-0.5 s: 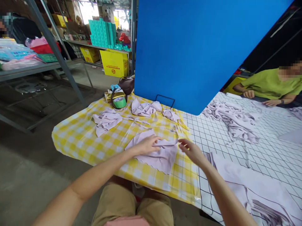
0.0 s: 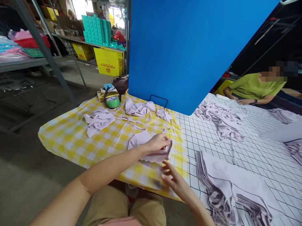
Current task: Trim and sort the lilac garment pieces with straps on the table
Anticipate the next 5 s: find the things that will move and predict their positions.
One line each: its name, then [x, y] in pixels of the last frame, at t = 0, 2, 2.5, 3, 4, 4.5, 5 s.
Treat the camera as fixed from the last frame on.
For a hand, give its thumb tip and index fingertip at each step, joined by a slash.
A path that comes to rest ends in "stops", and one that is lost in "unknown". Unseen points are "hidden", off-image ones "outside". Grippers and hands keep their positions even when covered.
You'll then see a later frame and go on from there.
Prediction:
lilac garment piece with straps: [149, 148] [242, 181] hidden [161, 165] [156, 148] [155, 146] [154, 146]

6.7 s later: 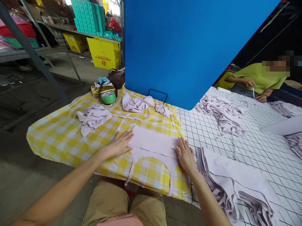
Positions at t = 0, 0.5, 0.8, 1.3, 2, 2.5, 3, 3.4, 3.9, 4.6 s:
left hand: [132, 145]/[135, 135] [134, 146]/[136, 135] [160, 170]/[164, 156] [174, 178]/[175, 162] [172, 177]/[174, 162] [180, 186]/[181, 193] [170, 177]/[171, 182] [167, 169]/[163, 173] [163, 156]/[163, 154] [163, 151]/[165, 152]
right hand: [176, 147]/[176, 139] [181, 176]/[180, 170] [163, 203]/[163, 196] unknown

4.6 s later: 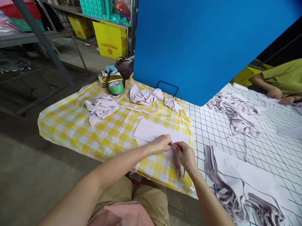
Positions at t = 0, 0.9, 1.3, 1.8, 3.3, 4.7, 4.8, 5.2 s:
left hand: [170, 146]/[172, 147] [172, 147]/[171, 148] [172, 147]/[170, 148] [171, 146]/[171, 148] [145, 148]/[148, 133] [154, 155]/[149, 162] [155, 155]/[149, 163] [150, 145]/[150, 143]
right hand: [175, 144]/[172, 147] [174, 145]/[171, 147] [175, 146]/[171, 147] [176, 147]/[172, 149] [133, 186]/[127, 194] [159, 159]/[158, 148] [157, 158]/[156, 150] [161, 151]/[158, 152]

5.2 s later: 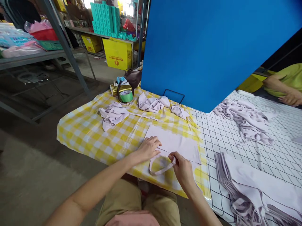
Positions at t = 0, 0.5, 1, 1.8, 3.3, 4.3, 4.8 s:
left hand: [160, 151]/[160, 149] [161, 145]/[160, 145] [162, 144]/[160, 144] [165, 144]/[160, 144] [160, 147]/[160, 145] [158, 157]/[162, 142] [151, 168]/[157, 158]
right hand: [172, 157]/[169, 158] [168, 146]/[167, 148] [162, 140]/[161, 140] [168, 144]/[161, 141] [170, 152]/[167, 152] [185, 151]/[185, 143] [194, 161]/[191, 158]

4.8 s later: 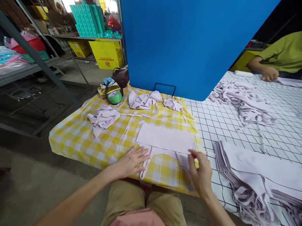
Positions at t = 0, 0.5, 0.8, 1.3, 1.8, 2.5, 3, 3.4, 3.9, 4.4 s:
left hand: [146, 168]/[151, 157] [154, 157]/[158, 143] unknown
right hand: [188, 155]/[186, 152] [144, 175]/[143, 179] [145, 172]/[144, 174] [142, 179]/[138, 175] [190, 188]/[192, 179] [190, 194]/[186, 192] [193, 138]/[196, 136] [195, 138]/[195, 137] [190, 133]/[192, 132] [187, 132]/[186, 129]

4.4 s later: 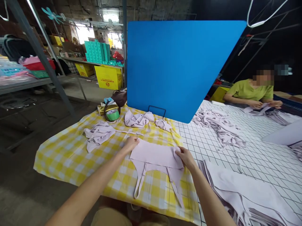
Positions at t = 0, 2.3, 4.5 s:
lilac garment piece with straps: [156, 157] outside hidden
crumpled lilac garment piece: [100, 134] [100, 134] [122, 123]
left hand: [139, 141]/[137, 144] [240, 177]/[229, 173] [124, 108]/[125, 111]
right hand: [176, 150]/[175, 148] outside unknown

